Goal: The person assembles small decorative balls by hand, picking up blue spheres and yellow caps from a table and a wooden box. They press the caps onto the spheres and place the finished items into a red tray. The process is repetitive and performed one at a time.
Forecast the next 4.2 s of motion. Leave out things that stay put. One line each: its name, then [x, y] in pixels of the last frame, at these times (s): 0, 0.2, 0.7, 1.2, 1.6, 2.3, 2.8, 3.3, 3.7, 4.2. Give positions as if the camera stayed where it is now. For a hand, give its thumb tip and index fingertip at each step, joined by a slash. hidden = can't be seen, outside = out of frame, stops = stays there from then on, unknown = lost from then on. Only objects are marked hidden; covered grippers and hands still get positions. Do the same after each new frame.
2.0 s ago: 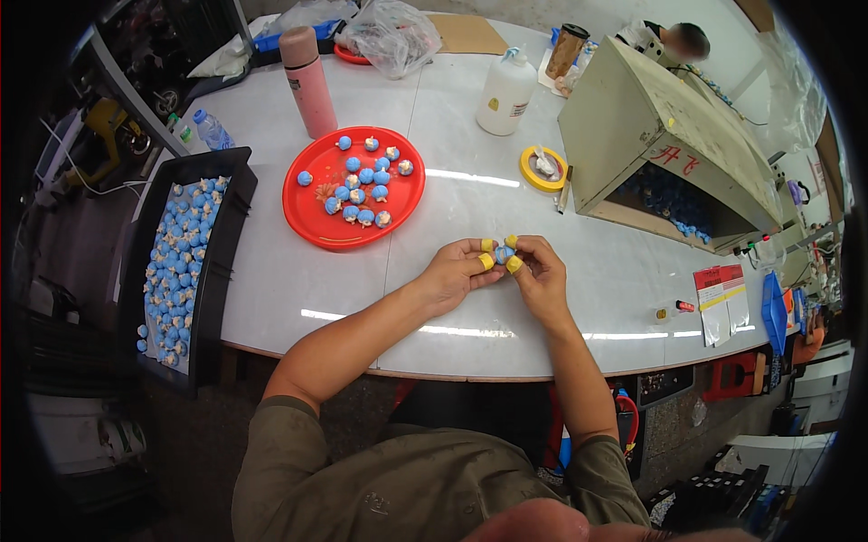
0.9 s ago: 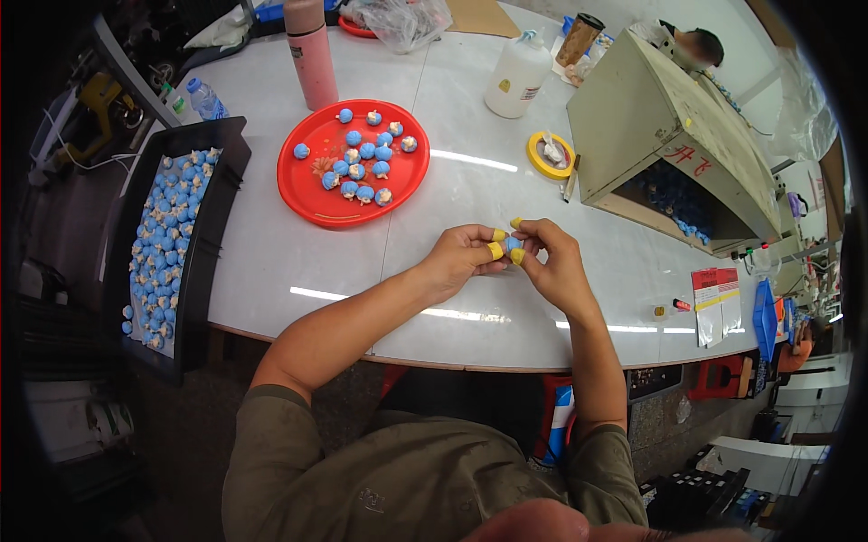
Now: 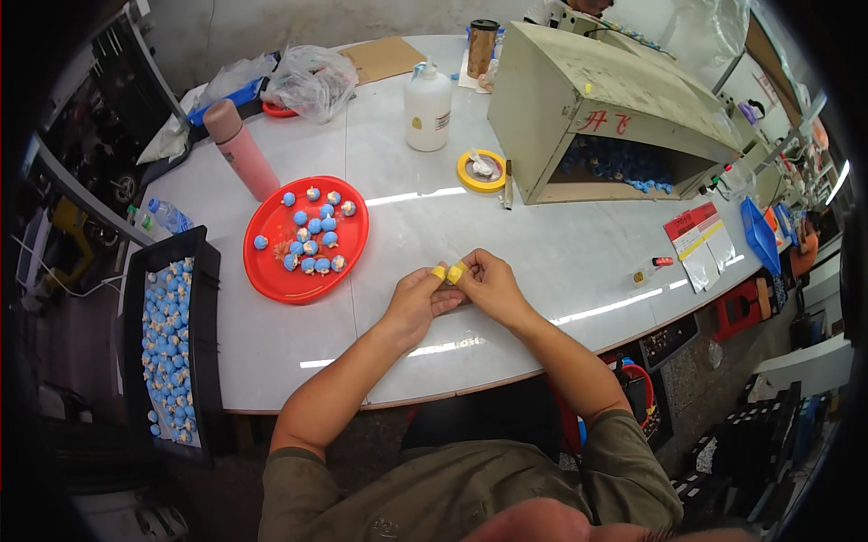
blue and cream toy ball: [448, 280] [453, 280] [456, 287] [457, 289] [458, 288] [453, 264] [453, 272] [452, 277] [444, 267] [442, 262]
left hand: [444, 267]/[454, 273] [446, 269]/[452, 276] [452, 274]/[457, 279] [453, 276]/[458, 280] [454, 277]/[459, 280] [443, 265]/[446, 260] [448, 276]/[450, 269] [447, 283]/[448, 277] [434, 261]/[442, 261] [428, 259]/[442, 260]
right hand: [455, 270]/[461, 276] [458, 265]/[464, 282] [461, 269]/[468, 285] [463, 273]/[469, 286] [464, 272]/[470, 287] [463, 264]/[462, 259] [466, 275]/[461, 269] [469, 284]/[460, 277] [461, 270]/[454, 268] [461, 268]/[452, 258]

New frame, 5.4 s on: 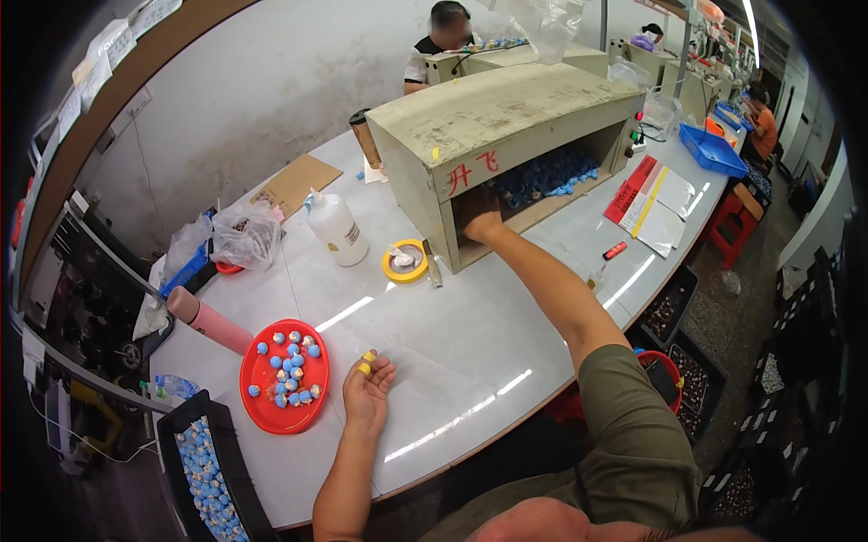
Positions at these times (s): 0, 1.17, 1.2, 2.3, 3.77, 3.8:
blue and cream toy ball: hidden hidden hidden [503, 222] [425, 380] [426, 380]
small translucent glue bottle: [595, 278] [595, 278] [595, 278] [595, 278] [466, 358] [465, 364]
left hand: [363, 362]/[374, 354] [375, 368]/[381, 358] [375, 368]/[382, 358] [382, 360]/[388, 352] [426, 383]/[428, 372] [427, 383]/[429, 373]
right hand: [457, 212]/[458, 197] [450, 201]/[454, 193] [450, 203]/[454, 194] [502, 225]/[511, 220] [466, 369]/[465, 348] [462, 376]/[460, 355]

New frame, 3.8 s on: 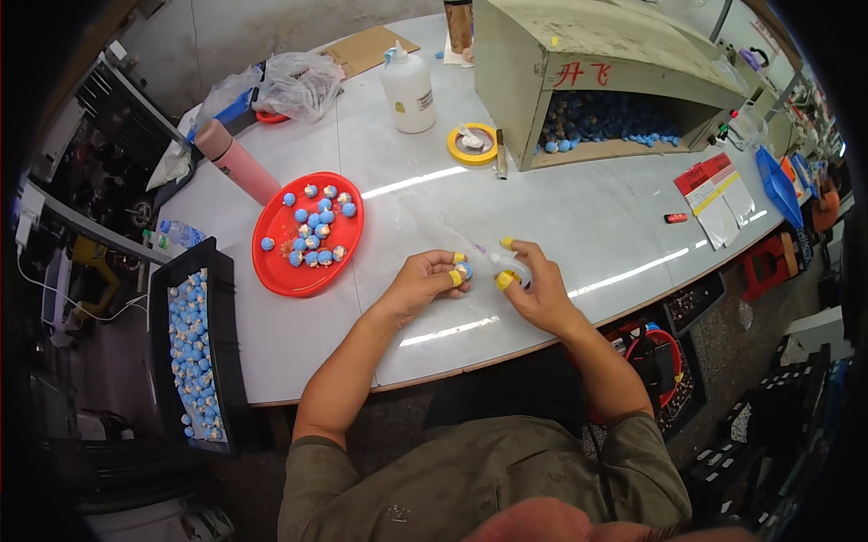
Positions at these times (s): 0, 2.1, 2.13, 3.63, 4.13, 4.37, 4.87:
small translucent glue bottle: [510, 264] [500, 296] [500, 296] [678, 250] [665, 241] stops
right hand: [505, 275]/[510, 253] [492, 297]/[496, 282] [492, 297]/[496, 282] [671, 242]/[684, 241] [570, 164]/[566, 150] [559, 155]/[555, 140] [575, 154]/[574, 137]

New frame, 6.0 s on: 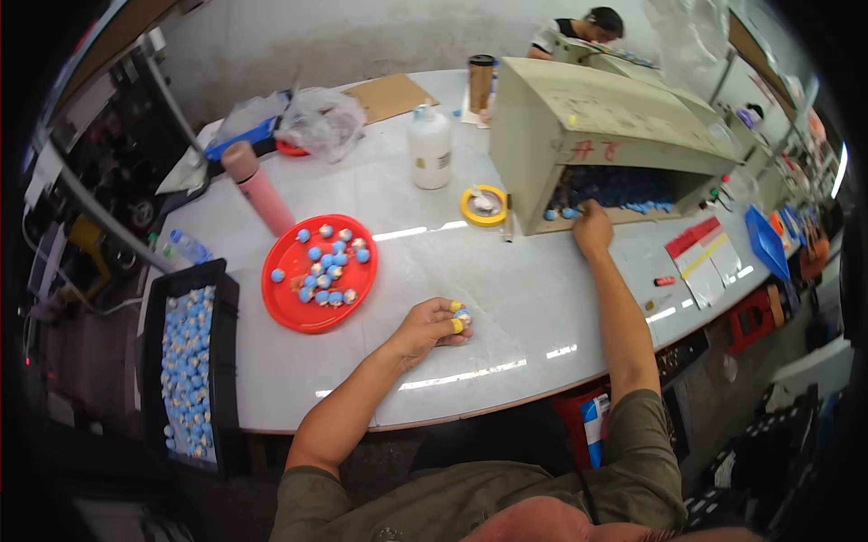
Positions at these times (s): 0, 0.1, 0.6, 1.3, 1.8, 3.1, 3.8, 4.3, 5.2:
blue and cream toy ball: [462, 317] [466, 313] [459, 288] [461, 292] [463, 296] [466, 303] [467, 303] [468, 303] [476, 309]
left hand: [466, 322]/[466, 311] [471, 318]/[472, 309] [459, 289]/[458, 282] [462, 293]/[461, 287] [451, 297]/[456, 289] [460, 304]/[465, 298] [461, 304]/[465, 300] [458, 299]/[464, 297] [471, 296]/[472, 303]
right hand: [584, 216]/[583, 206] [597, 222]/[601, 206] [490, 284]/[481, 278] [475, 295]/[476, 282] [476, 300]/[478, 284] [481, 307]/[477, 293] [483, 308]/[479, 296] [475, 306]/[477, 298] [481, 299]/[485, 308]

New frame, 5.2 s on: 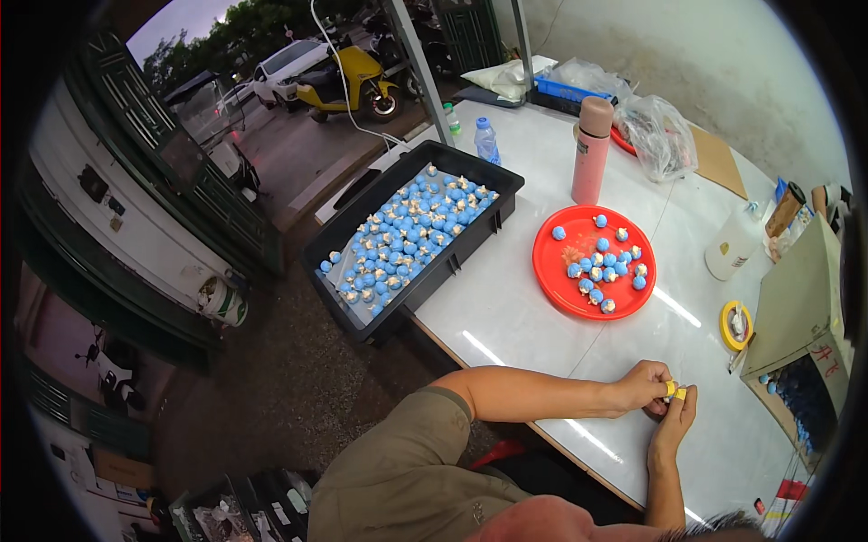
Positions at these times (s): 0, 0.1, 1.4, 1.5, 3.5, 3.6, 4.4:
blue and cream toy ball: [670, 397] [669, 397] [669, 398] [668, 398] [700, 389] [700, 389] [678, 314]
right hand: [680, 393]/[676, 403] [680, 392]/[676, 402] [681, 390]/[677, 401] [681, 390]/[677, 401] [674, 388]/[671, 384] [673, 388]/[671, 384] [749, 390]/[759, 382]

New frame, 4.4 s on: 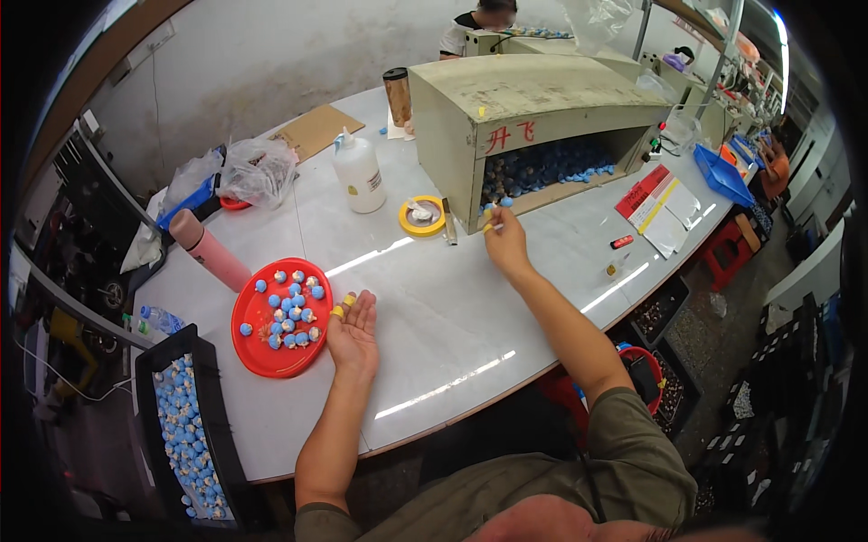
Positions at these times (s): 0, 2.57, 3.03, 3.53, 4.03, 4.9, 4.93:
blue and cream toy ball: [490, 209] [441, 347] [440, 347] [437, 343] [439, 343] [431, 337] [431, 337]
small translucent glue bottle: [614, 267] [470, 343] [468, 345] [465, 354] [465, 352] [504, 321] [508, 316]
left hand: [336, 307]/[352, 294] [441, 351]/[447, 343] [439, 350]/[446, 342] [437, 343]/[441, 336] [438, 344]/[442, 338] [430, 339]/[435, 332] [429, 338]/[434, 332]
right hand: [491, 228]/[492, 214] [461, 349]/[463, 334] [458, 351]/[461, 338] [456, 357]/[459, 346] [456, 355]/[460, 344] [497, 325]/[502, 309] [504, 321]/[509, 304]

